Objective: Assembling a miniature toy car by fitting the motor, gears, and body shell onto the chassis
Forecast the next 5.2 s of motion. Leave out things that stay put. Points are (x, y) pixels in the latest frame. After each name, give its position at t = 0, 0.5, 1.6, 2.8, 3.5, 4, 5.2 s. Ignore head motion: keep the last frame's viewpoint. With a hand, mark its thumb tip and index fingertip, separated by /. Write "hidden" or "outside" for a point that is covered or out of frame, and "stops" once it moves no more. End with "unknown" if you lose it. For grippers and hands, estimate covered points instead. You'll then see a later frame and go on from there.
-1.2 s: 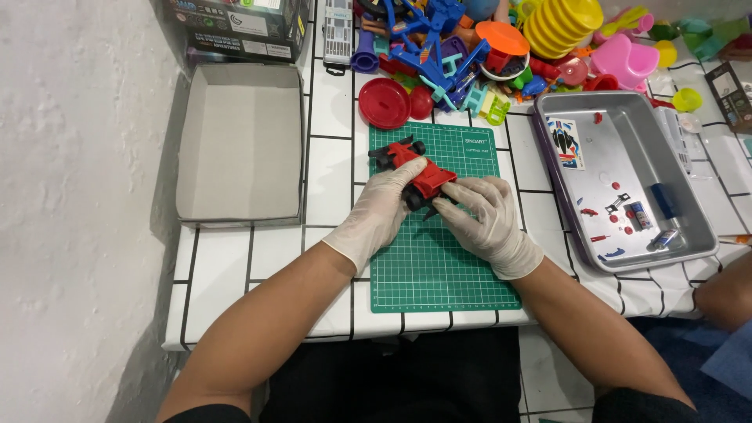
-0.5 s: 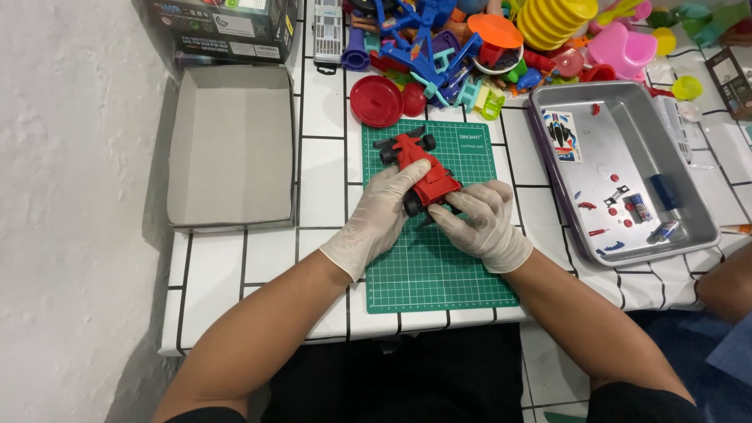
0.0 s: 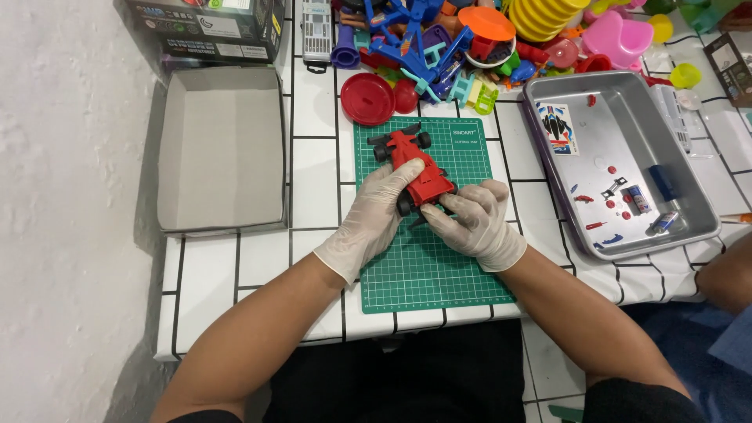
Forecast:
red toy car with black chassis: (418, 174) (415, 173) (412, 167) (432, 194) stops
small red roller: (611, 169) (611, 169) (611, 169) hidden (474, 157) stops
left hand: (428, 155)/(423, 158) (420, 154)/(419, 158) (436, 159)/(428, 149) (440, 195)/(441, 184) (449, 210)/(443, 184) stops
right hand: (429, 199)/(430, 201) (428, 201)/(433, 204) (432, 227)/(433, 221) (616, 170)/(614, 173) (468, 165)/(472, 146) stops

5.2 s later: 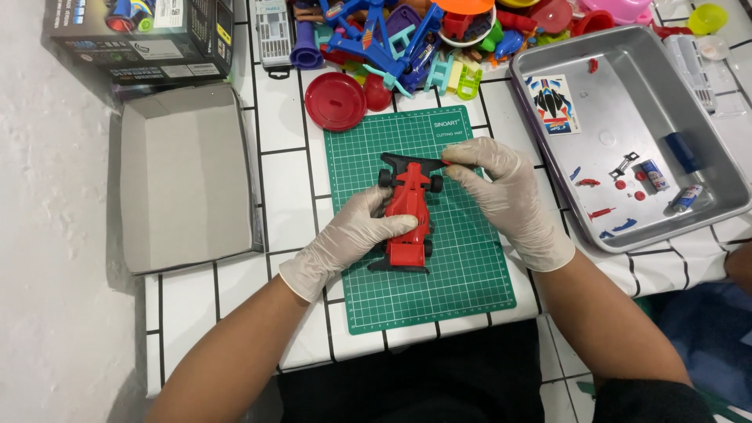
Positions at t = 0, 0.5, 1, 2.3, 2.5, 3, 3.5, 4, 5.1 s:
left hand: (427, 228)/(424, 195) (426, 227)/(422, 194) (426, 229)/(423, 194) (425, 225)/(423, 196) (425, 225)/(423, 194) (426, 225)/(424, 194) (425, 227)/(423, 195) (426, 229)/(424, 195) (414, 220)/(413, 182)
right hand: (442, 170)/(442, 152) (449, 164)/(454, 148) (447, 170)/(448, 149) (442, 168)/(444, 153) (437, 169)/(443, 151) (439, 167)/(445, 150) (442, 171)/(446, 152) (441, 170)/(448, 154) (619, 188)/(627, 188)

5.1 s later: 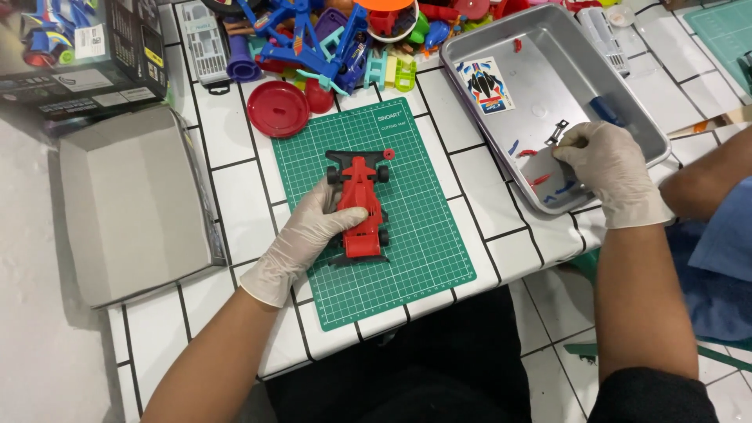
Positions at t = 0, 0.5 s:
red toy car with black chassis: (360, 207) (369, 243)
small red roller: (389, 154) (415, 202)
left hand: (365, 209)/(362, 174) (374, 243)/(394, 212)
right hand: (557, 154)/(563, 153) (445, 194)/(438, 176)

